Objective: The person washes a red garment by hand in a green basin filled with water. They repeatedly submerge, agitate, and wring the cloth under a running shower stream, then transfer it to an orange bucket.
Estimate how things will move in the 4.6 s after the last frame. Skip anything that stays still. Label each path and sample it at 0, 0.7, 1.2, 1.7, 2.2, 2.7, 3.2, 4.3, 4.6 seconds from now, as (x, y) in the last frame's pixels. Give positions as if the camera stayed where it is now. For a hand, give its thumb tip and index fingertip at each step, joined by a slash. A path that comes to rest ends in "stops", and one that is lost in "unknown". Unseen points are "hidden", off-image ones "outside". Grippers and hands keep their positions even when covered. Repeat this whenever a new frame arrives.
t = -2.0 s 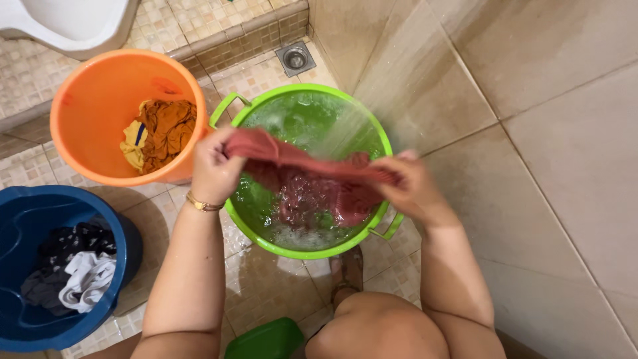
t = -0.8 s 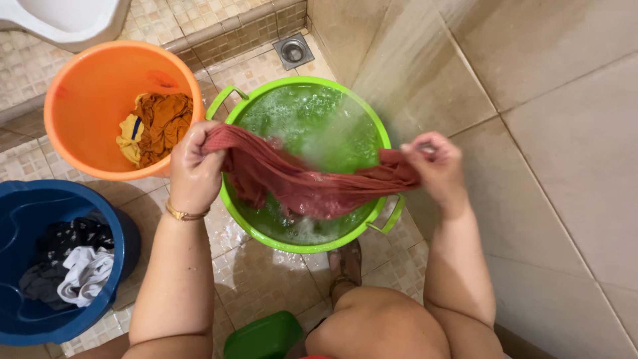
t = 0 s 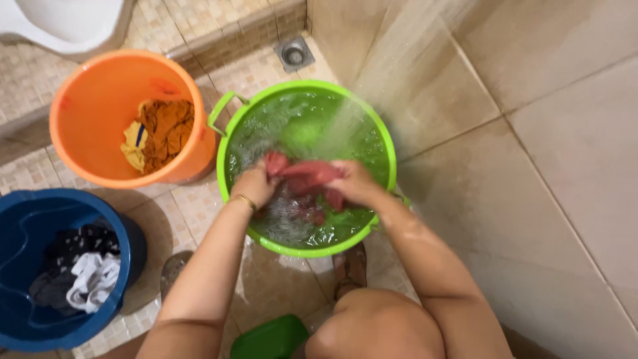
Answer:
red garment: (307, 179) (298, 187) (303, 199) (304, 181) (318, 182) (323, 156) (298, 174) (300, 191) (312, 178)
left hand: (280, 179)/(265, 165) (300, 207)/(298, 195) (294, 163)/(308, 171) (298, 188)/(298, 179) (304, 180)/(304, 153) (316, 169)/(322, 144) (295, 171)/(296, 170) (282, 177)/(283, 163) (279, 162)/(294, 137)
right hand: (325, 186)/(323, 177) (331, 203)/(313, 187) (297, 209)/(301, 200) (313, 181)/(319, 179) (331, 209)/(341, 157) (341, 185)/(354, 128) (327, 184)/(318, 171) (318, 196)/(321, 183) (336, 191)/(333, 164)

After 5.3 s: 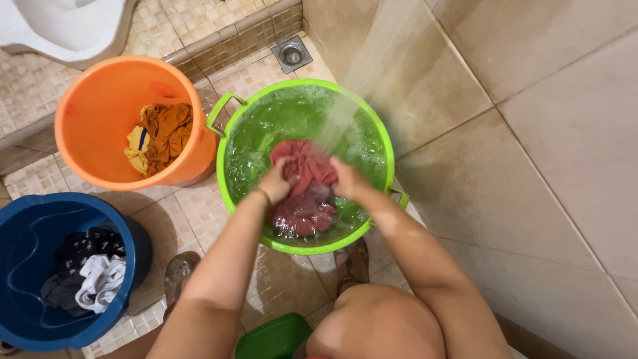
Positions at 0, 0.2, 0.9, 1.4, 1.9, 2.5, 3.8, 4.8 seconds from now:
red garment: (306, 184) (309, 197) (309, 150) (311, 188) (328, 165) (308, 187) (302, 173) (293, 201)
left hand: (299, 179)/(294, 159) (301, 187)/(303, 174) (227, 115)/(249, 107) (294, 206)/(291, 168) (285, 158)/(295, 133) (294, 169)/(289, 136) (300, 185)/(265, 155) (253, 190)/(263, 195)
right hand: (338, 187)/(331, 167) (328, 185)/(324, 164) (428, 130)/(441, 62) (342, 199)/(333, 165) (385, 156)/(376, 131) (335, 182)/(341, 136) (340, 198)/(328, 169) (284, 199)/(277, 172)

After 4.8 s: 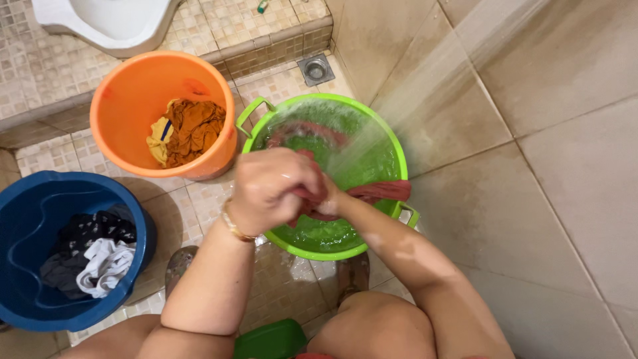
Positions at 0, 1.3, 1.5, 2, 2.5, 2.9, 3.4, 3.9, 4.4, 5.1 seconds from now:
red garment: (317, 199) (315, 179) (319, 192) (333, 204) (323, 185) (324, 197) (316, 184) (337, 159) (318, 174) (337, 165)
left hand: (297, 182)/(311, 186) (308, 160)/(328, 162) (307, 165)/(320, 168) (323, 213)/(307, 167) (323, 187)/(327, 148) (303, 198)/(312, 173) (310, 183)/(315, 169) (310, 162)/(309, 116) (303, 189)/(299, 180) (316, 161)/(317, 141)
right hand: (300, 199)/(294, 174) (292, 214)/(292, 201) (323, 174)/(328, 165) (333, 177)/(333, 171) (324, 195)/(314, 158) (378, 186)/(377, 178) (313, 209)/(313, 152) (356, 166)/(370, 129) (333, 181)/(327, 176) (371, 146)/(369, 139)

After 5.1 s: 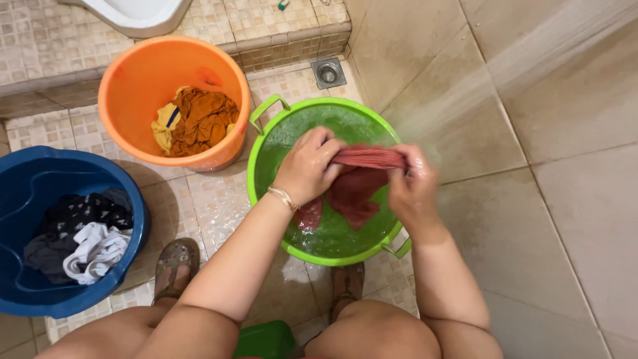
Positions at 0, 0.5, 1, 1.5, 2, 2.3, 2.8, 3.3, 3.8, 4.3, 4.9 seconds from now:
red garment: (357, 175) (315, 171) (359, 181) (320, 183) (342, 178) (340, 181) (315, 198) (326, 178) (323, 182) (331, 194) (331, 186)
left hand: (335, 168)/(340, 150) (313, 207)/(307, 188) (321, 166)/(318, 147) (299, 196)/(306, 162) (337, 168)/(339, 157) (281, 159)/(294, 139) (303, 183)/(302, 167) (313, 155)/(332, 158) (321, 177)/(311, 162) (307, 174)/(312, 182) (299, 163)/(320, 162)
right hand: (392, 160)/(391, 153) (342, 203)/(335, 198) (405, 170)/(401, 159) (342, 211)/(345, 172) (350, 189)/(348, 171) (381, 185)/(390, 141) (337, 185)/(329, 181) (339, 202)/(336, 190) (338, 185)/(341, 182) (371, 194)/(368, 182) (376, 200)/(368, 183)

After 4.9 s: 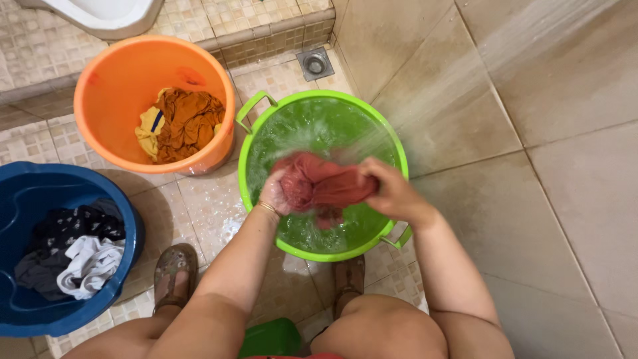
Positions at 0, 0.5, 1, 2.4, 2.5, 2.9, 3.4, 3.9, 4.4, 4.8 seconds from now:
red garment: (321, 184) (313, 184) (319, 178) (364, 178) (343, 178) (317, 180) (357, 167) (327, 181) (331, 188) (337, 184)
left hand: (288, 163)/(309, 160) (296, 174)/(301, 166) (301, 141)/(328, 139) (302, 175)/(310, 178) (299, 173)/(307, 173) (298, 180)/(295, 172) (298, 170)/(301, 170) (289, 163)/(301, 166) (303, 186)/(296, 190) (299, 142)/(346, 149)
right hand: (367, 196)/(357, 179) (325, 214)/(330, 180) (322, 180)/(329, 153) (364, 189)/(413, 189) (355, 184)/(376, 175) (342, 195)/(324, 181) (380, 169)/(395, 156) (348, 173)/(345, 154) (337, 183)/(337, 170) (338, 210)/(342, 186)

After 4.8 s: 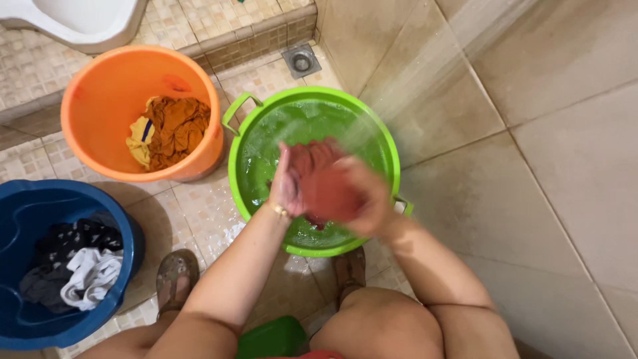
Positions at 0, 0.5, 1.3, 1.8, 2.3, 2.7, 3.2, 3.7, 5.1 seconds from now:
red garment: (325, 185) (301, 183) (338, 167) (308, 180) (308, 172) (326, 169) (292, 177) (314, 190) (331, 174)
left hand: (286, 146)/(334, 150) (304, 179)/(312, 173) (306, 163)/(327, 129) (288, 166)/(293, 159) (280, 152)/(304, 141) (284, 143)/(294, 128) (285, 187)/(288, 179) (290, 165)/(272, 132) (327, 193)/(346, 136)
right hand: (325, 211)/(326, 187) (310, 176)/(313, 166) (346, 162)/(358, 138) (312, 201)/(322, 162) (318, 202)/(318, 170) (346, 176)/(354, 145) (324, 210)/(317, 193) (356, 170)/(354, 154) (344, 188)/(345, 136)

